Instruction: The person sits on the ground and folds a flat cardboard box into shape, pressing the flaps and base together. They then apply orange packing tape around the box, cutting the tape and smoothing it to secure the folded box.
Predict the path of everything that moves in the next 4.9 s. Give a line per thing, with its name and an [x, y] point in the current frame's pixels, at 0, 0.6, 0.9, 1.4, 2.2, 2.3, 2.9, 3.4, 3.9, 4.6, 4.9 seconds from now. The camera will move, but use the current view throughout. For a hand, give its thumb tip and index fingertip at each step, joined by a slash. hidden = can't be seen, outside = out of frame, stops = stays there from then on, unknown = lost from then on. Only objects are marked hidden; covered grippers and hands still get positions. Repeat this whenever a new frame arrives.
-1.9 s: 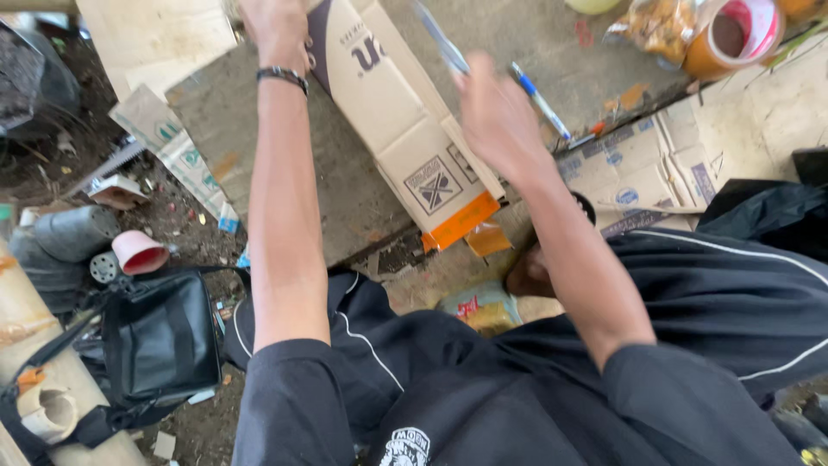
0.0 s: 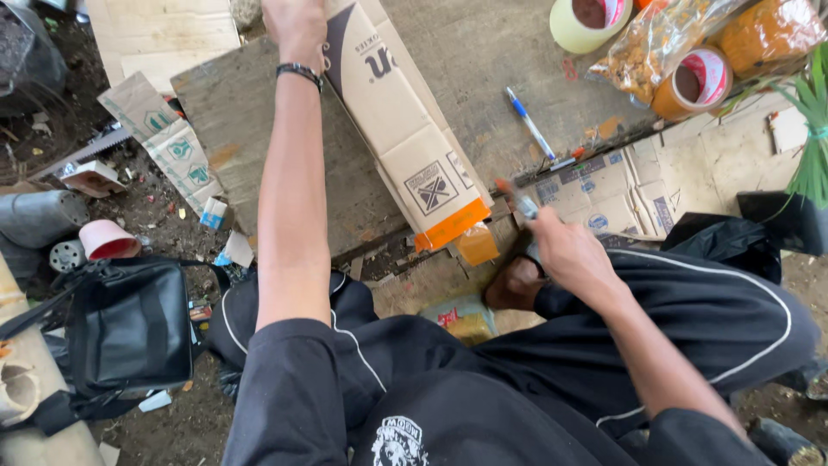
long cardboard box with orange tape: [388, 101] [378, 100] [381, 105] [375, 106] [374, 109] [373, 109] [365, 104] stops
light blue utility knife: [524, 205] [504, 180] [499, 184] [394, 6] outside [360, 6] [376, 4] outside [359, 7] [363, 14] [377, 37]
right hand: [535, 222]/[545, 224] [481, 204]/[490, 207] [484, 197]/[492, 203] [405, 29]/[413, 36] [360, 11]/[369, 19] [369, 19]/[375, 25] [388, 26]/[397, 28] [383, 25]/outside [374, 19]/outside [387, 36]/[376, 12] [398, 61]/[385, 38]

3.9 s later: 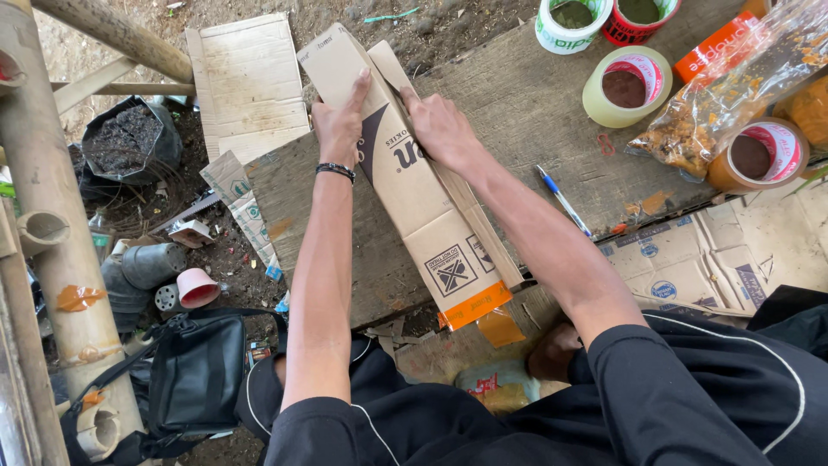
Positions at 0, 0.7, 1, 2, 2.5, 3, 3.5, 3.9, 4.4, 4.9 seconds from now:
light blue utility knife: [400, 96] [403, 102] [413, 123] hidden hidden [523, 338] [544, 253] [533, 260] [515, 223] [615, 202]
narrow cardboard strip: hidden hidden hidden hidden hidden hidden [452, 167] [444, 181] [445, 183] [574, 159]
left hand: [367, 74]/[354, 75] [366, 74]/[353, 76] [366, 73]/[354, 75] [350, 74]/[336, 87] [330, 78]/[329, 101] unknown
right hand: [412, 106]/[404, 87] [424, 119]/[416, 98] [432, 143]/[422, 121] [523, 293]/[504, 248] [549, 348]/[524, 288] [528, 365]/[530, 351] [506, 266]/[521, 270] [531, 255]/[536, 245] [502, 238]/[522, 226] [595, 193]/[610, 199]

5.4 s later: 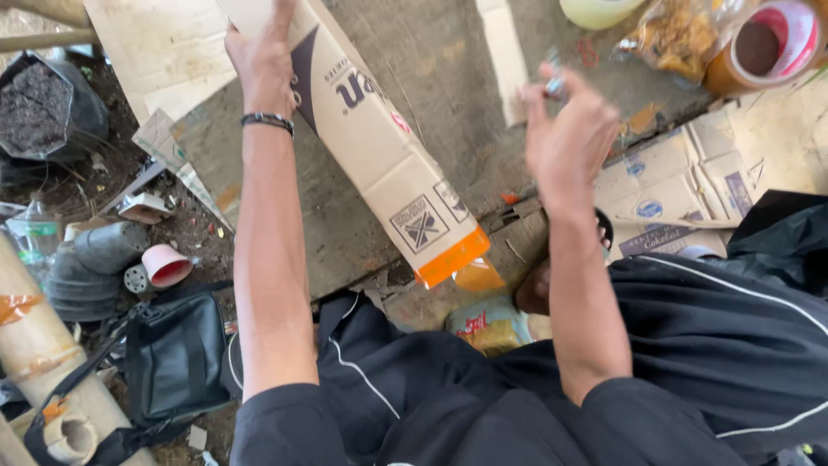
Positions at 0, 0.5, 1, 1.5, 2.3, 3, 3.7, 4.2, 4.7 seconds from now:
long cardboard box with orange tape: [362, 123] [373, 130] [363, 105] [367, 93] [344, 116] [325, 115] [300, 136] [284, 146] [350, 106]
light blue utility knife: [555, 84] [429, 138] [428, 110] [423, 88] [392, 115] [389, 131] [391, 153] [381, 154] [414, 94]
left hand: outside [307, 18]/[264, 19] [388, 152]/[375, 148] [392, 126]/[394, 128] [353, 143]/[381, 127] [361, 175]/[386, 150] [230, 104]/[267, 85] [111, 73]/[172, 44] [227, 117]/[227, 107]
right hand: [526, 86]/[546, 66] [387, 165]/[436, 133] [402, 151]/[422, 143] [405, 127]/[415, 128] [365, 171]/[386, 132] [351, 185]/[387, 150] [356, 209]/[384, 143] [353, 212]/[375, 156] [370, 140]/[394, 125]

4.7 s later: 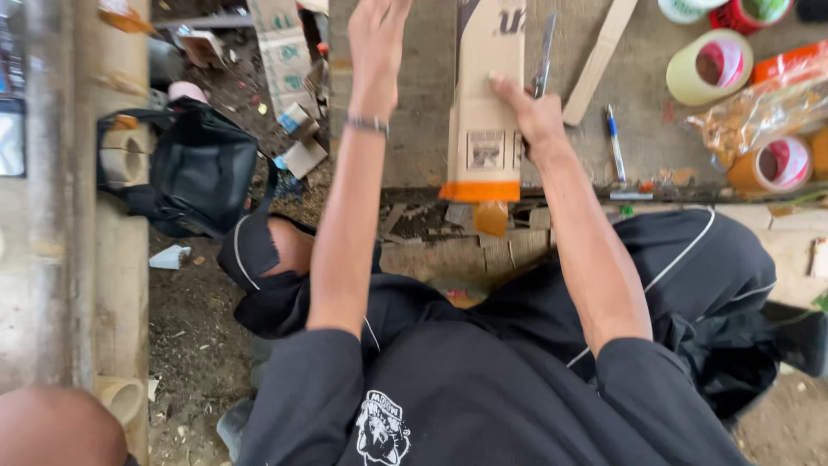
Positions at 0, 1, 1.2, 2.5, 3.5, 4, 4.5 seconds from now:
long cardboard box with orange tape: [489, 52] [485, 137] [491, 132] [515, 59] [423, 91] [420, 116] [418, 119]
light blue utility knife: [542, 71] hidden hidden hidden [481, 90] [449, 144] [450, 141]
left hand: outside [482, 235]/[475, 217] [477, 238]/[460, 206] [469, 153]/[461, 123] [511, 188]/[499, 170] [420, 80]/[412, 53] [434, 105]/[432, 92]
right hand: [495, 83]/[502, 91] [535, 83]/[528, 98] [540, 75]/[528, 87] [549, 76]/[514, 66] [474, 138]/[491, 71] [454, 168]/[465, 92] [450, 164]/[468, 98]

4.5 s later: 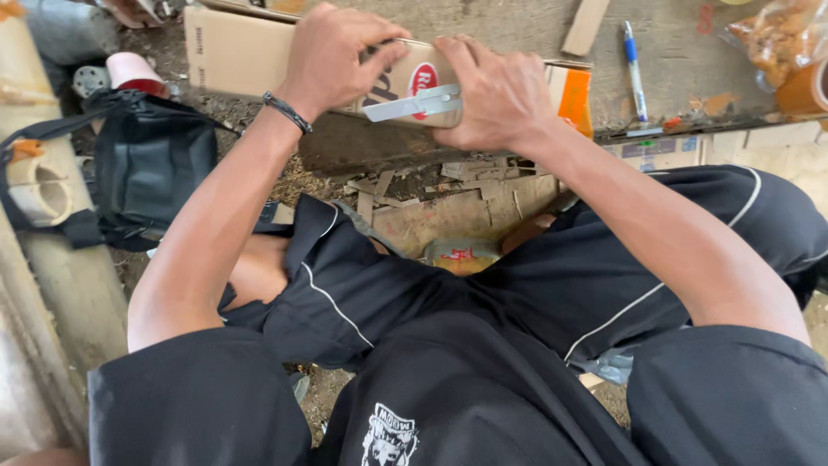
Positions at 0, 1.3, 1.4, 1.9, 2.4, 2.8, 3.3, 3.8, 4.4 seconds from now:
long cardboard box with orange tape: [388, 75] [367, 54] [368, 58] [370, 59] [378, 57] [379, 58] [363, 53] [355, 60] [366, 55]
light blue utility knife: [427, 104] [448, 51] [449, 52] [468, 27] outside outside stops
left hand: [404, 55]/[401, 35] [377, 105]/[380, 9] [379, 106]/[386, 13] [388, 104]/[414, 12] [392, 101]/[417, 14] [390, 103]/[418, 14] [448, 97]/outside [469, 84]/outside [482, 85]/outside
right hand: [434, 126]/[446, 40] [460, 92]/outside [460, 95]/outside [450, 73]/outside outside outside/[489, 5] outside/[494, 1] outside [764, 95]/[815, 70]

